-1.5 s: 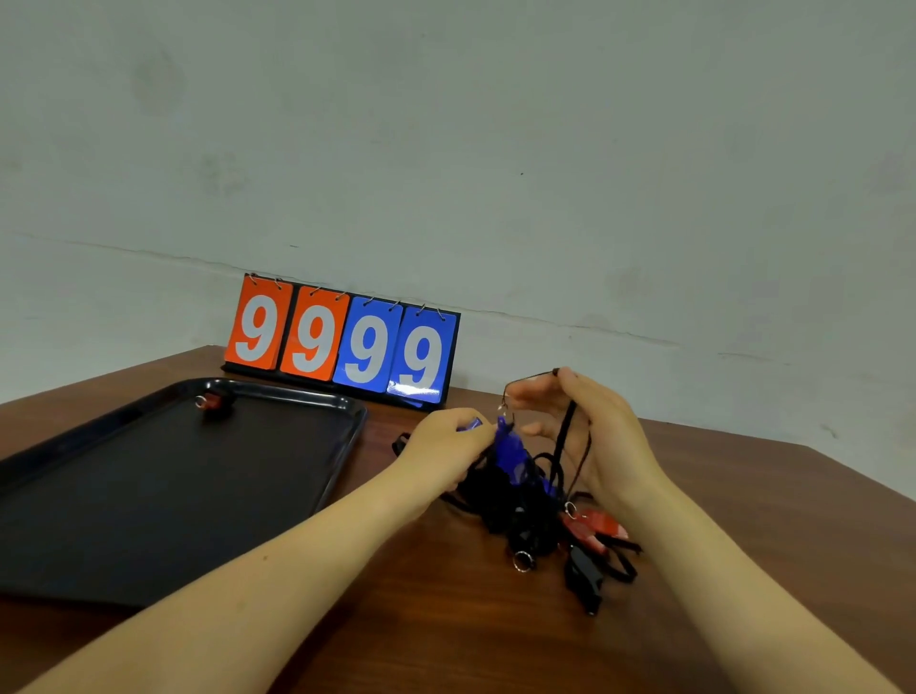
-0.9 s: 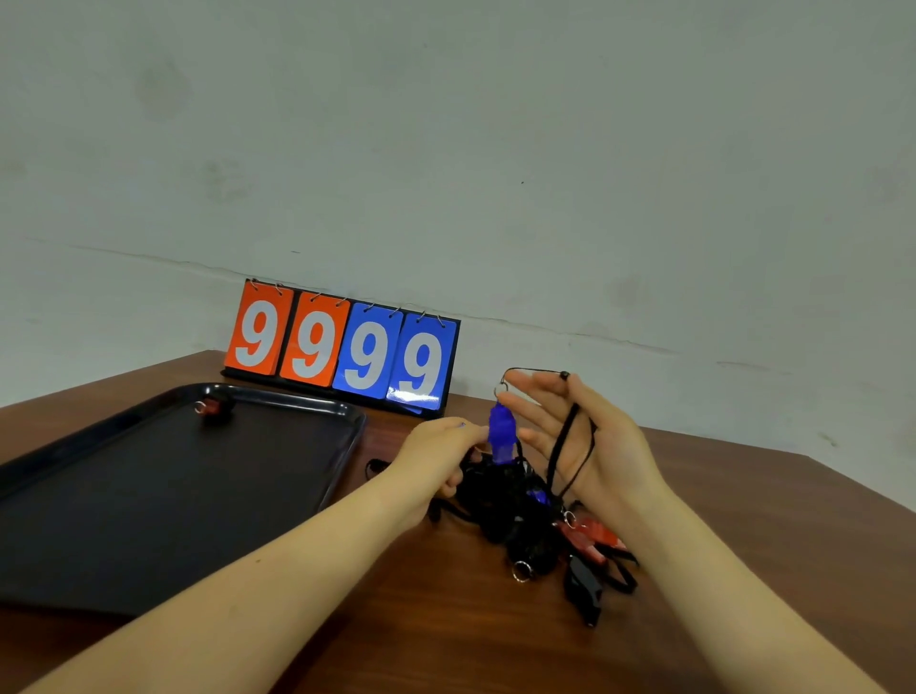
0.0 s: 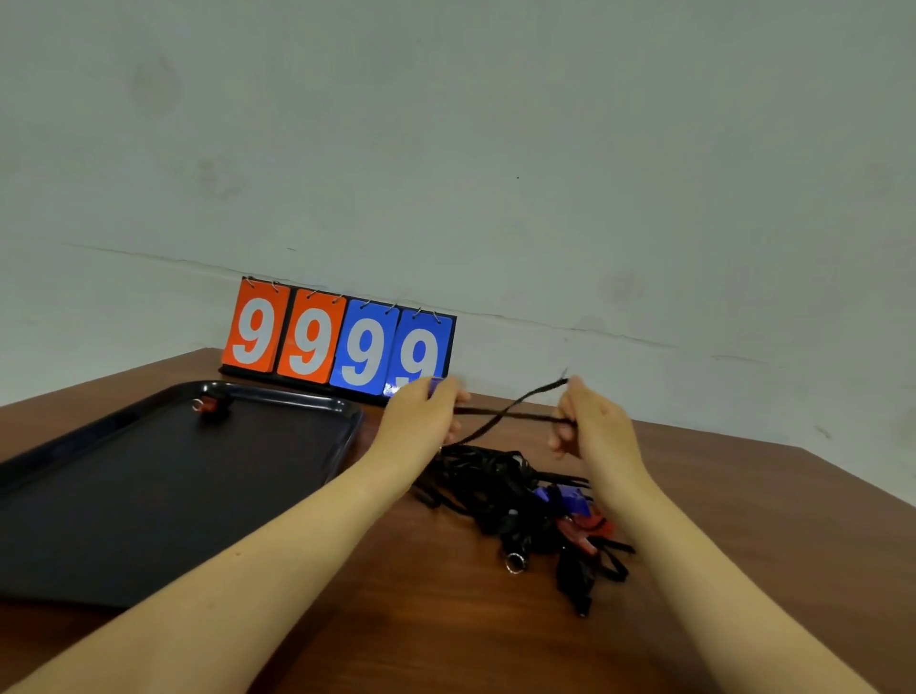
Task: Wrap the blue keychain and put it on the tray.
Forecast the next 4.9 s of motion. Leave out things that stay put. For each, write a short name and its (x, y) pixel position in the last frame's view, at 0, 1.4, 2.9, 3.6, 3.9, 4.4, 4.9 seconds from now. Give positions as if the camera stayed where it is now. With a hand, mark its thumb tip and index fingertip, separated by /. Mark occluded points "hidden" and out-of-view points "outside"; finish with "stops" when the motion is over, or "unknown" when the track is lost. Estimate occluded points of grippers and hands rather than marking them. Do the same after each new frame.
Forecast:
blue whistle keychain with black cord: (434, 386) (469, 428) (481, 427) (495, 387) (483, 407) (522, 428) (521, 404)
left hand: (453, 378)/(468, 401) (488, 428)/(492, 436) (488, 419)/(496, 407) (487, 380)/(498, 368) (484, 390)/(495, 381) (512, 406)/(535, 404) (501, 392)/(523, 383)
right hand: (576, 375)/(571, 417) (562, 393)/(575, 425) (545, 386)/(536, 412) (503, 421)/(502, 462) (467, 443)/(459, 473) (536, 385)/(533, 417) (523, 411)/(518, 437)

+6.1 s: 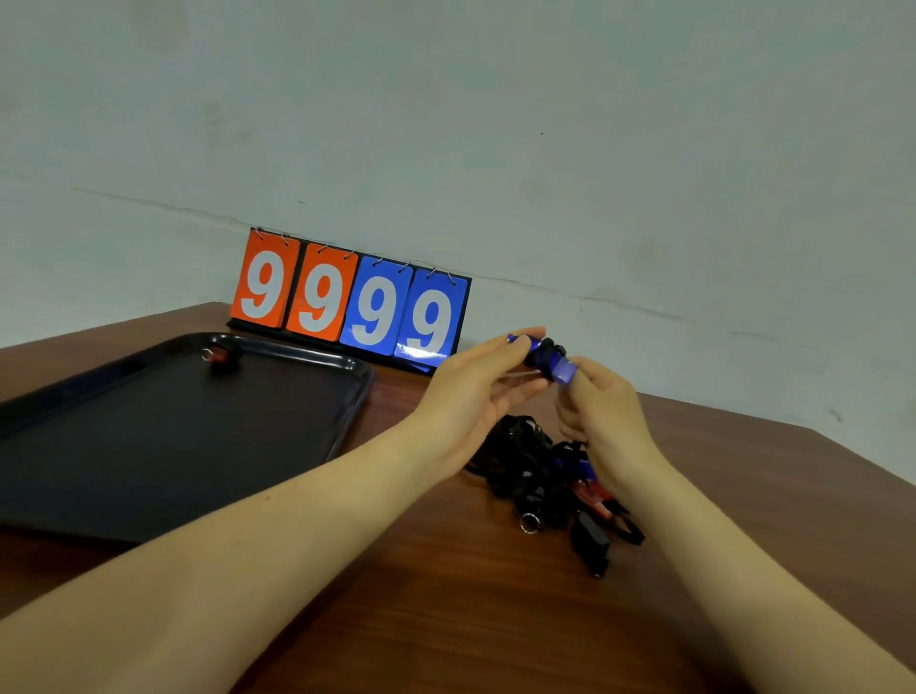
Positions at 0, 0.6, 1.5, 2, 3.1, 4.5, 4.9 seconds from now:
blue whistle keychain with black cord: (545, 358) (519, 364) (536, 378) (502, 361) (526, 382) (512, 394) (527, 381)
left hand: (525, 343)/(548, 336) (505, 342)/(526, 338) (523, 352)/(547, 353) (486, 343)/(503, 339) (509, 364)/(531, 349) (511, 353)/(497, 397) (544, 374)/(539, 401)
right hand: (559, 366)/(544, 378) (516, 389)/(520, 422) (556, 351)/(551, 384) (503, 400)/(493, 424) (543, 363)/(543, 397) (533, 370)/(528, 369) (539, 368)/(526, 372)

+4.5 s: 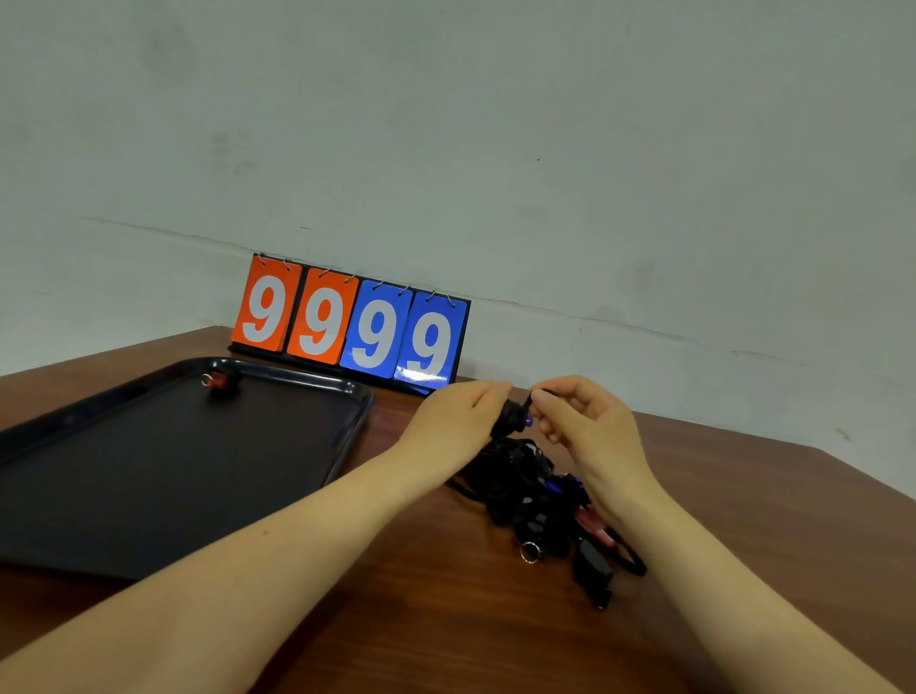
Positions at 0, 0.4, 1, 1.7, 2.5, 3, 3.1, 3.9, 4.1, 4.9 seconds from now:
blue whistle keychain with black cord: (511, 418) (525, 404) (502, 402) (508, 406) (490, 408) (487, 410) (479, 403) (514, 411) (512, 415) (506, 413)
left hand: (509, 376)/(496, 421) (542, 398)/(538, 425) (494, 386)/(510, 404) (526, 371)/(537, 390) (509, 373)/(515, 394) (504, 380)/(506, 401) (488, 376)/(496, 399) (505, 372)/(519, 412) (498, 370)/(513, 408) (502, 383)/(513, 409)
right hand: (531, 394)/(527, 393) (537, 391)/(524, 396) (518, 406)/(512, 417) (553, 396)/(530, 388) (521, 401)/(518, 390) (508, 421)/(511, 429) (513, 414)/(512, 419) (535, 394)/(512, 405) (531, 398)/(509, 411) (517, 415)/(510, 415)

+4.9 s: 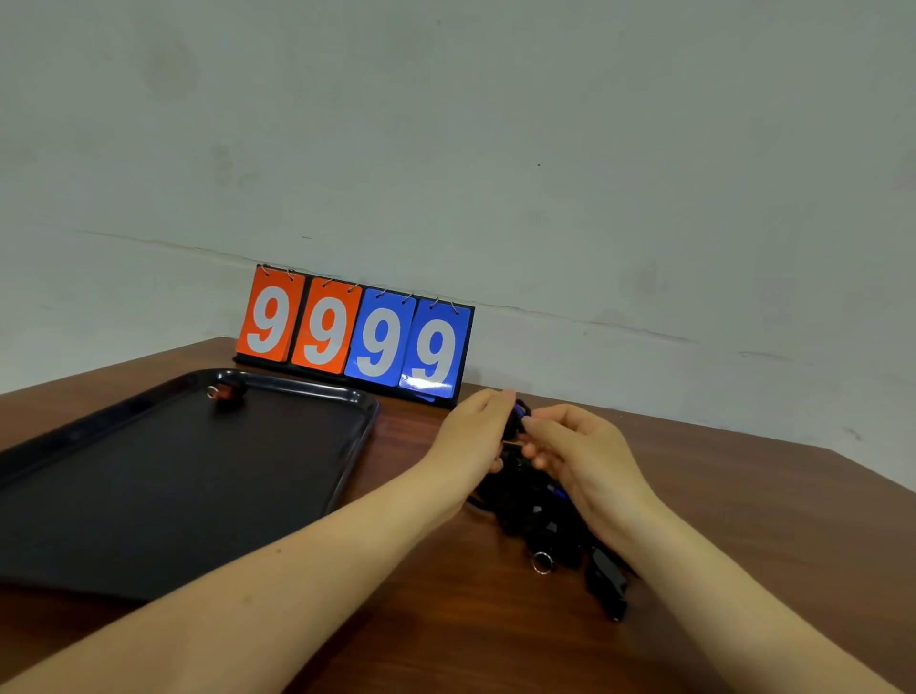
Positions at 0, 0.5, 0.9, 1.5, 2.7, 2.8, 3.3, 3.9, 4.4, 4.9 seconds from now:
left hand: (509, 390)/(520, 416) (538, 386)/(549, 414) (520, 380)/(531, 400) (501, 390)/(520, 401) (515, 388)/(527, 409) (513, 388)/(526, 410) (521, 397)/(531, 411) (517, 392)/(520, 413) (508, 394)/(520, 407) (508, 387)/(550, 404)
right hand: (525, 422)/(518, 422) (550, 418)/(535, 415) (555, 397)/(552, 392) (528, 407)/(530, 412) (532, 409)/(527, 409) (533, 410)/(527, 411) (539, 402)/(528, 407) (531, 425)/(515, 433) (528, 419)/(514, 413) (518, 412)/(517, 391)

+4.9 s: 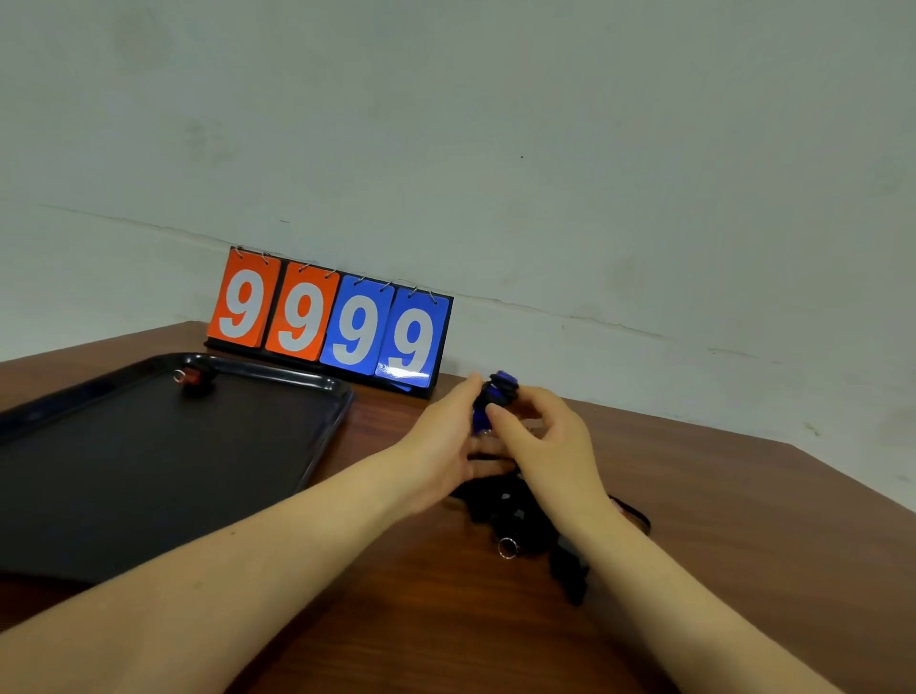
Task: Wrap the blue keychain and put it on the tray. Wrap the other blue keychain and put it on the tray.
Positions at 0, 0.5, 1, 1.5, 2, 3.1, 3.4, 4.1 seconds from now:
blue whistle keychain with black cord: (494, 399) (489, 390) (243, 426) (249, 383) (257, 392) stops
blue whistle keychain with black cord: (533, 483) (533, 483) (533, 483) (533, 483) (533, 483) (533, 483) (565, 480) (531, 415)
left hand: (480, 377)/(522, 394) (436, 346)/(439, 323) outside outside outside (576, 533)/(545, 495) (559, 486)/(534, 488) (482, 399)/(492, 406)
right hand: (490, 401)/(489, 380) (492, 380)/(482, 366) (253, 408)/(246, 416) (246, 376)/(269, 374) (264, 366)/(283, 374) (578, 471)/(554, 463) (588, 477)/(581, 464) (559, 415)/(545, 420)

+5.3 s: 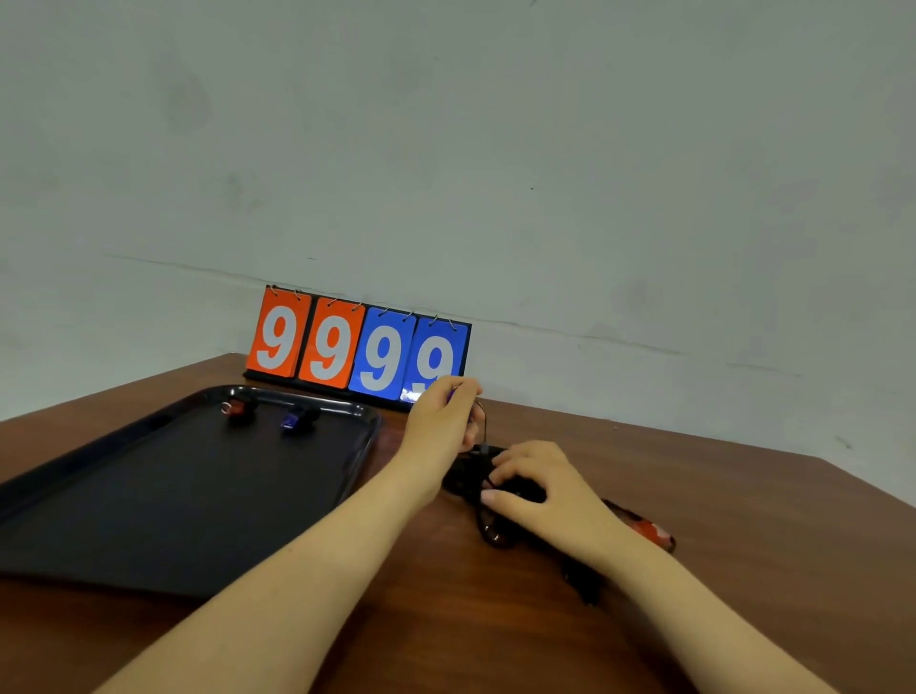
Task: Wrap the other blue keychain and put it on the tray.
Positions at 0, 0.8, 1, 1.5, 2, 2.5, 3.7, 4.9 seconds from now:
blue whistle keychain with black cord: (469, 415) (400, 395) (405, 397) (532, 493) (411, 393) hidden (488, 432) (490, 425)
left hand: (473, 385)/(484, 392) (407, 382)/(405, 370) (412, 384)/(412, 369) (559, 439)/(567, 475) (413, 377)/(434, 388) (510, 419)/(522, 434) (524, 424)/(516, 441) (524, 415)/(533, 425)
right hand: (483, 488)/(481, 483) (673, 376)/(667, 391) (686, 375)/(669, 379) (580, 408)/(574, 444) (550, 457)/(541, 473) (539, 445)/(535, 467) (573, 423)/(560, 439) (529, 439)/(526, 465)

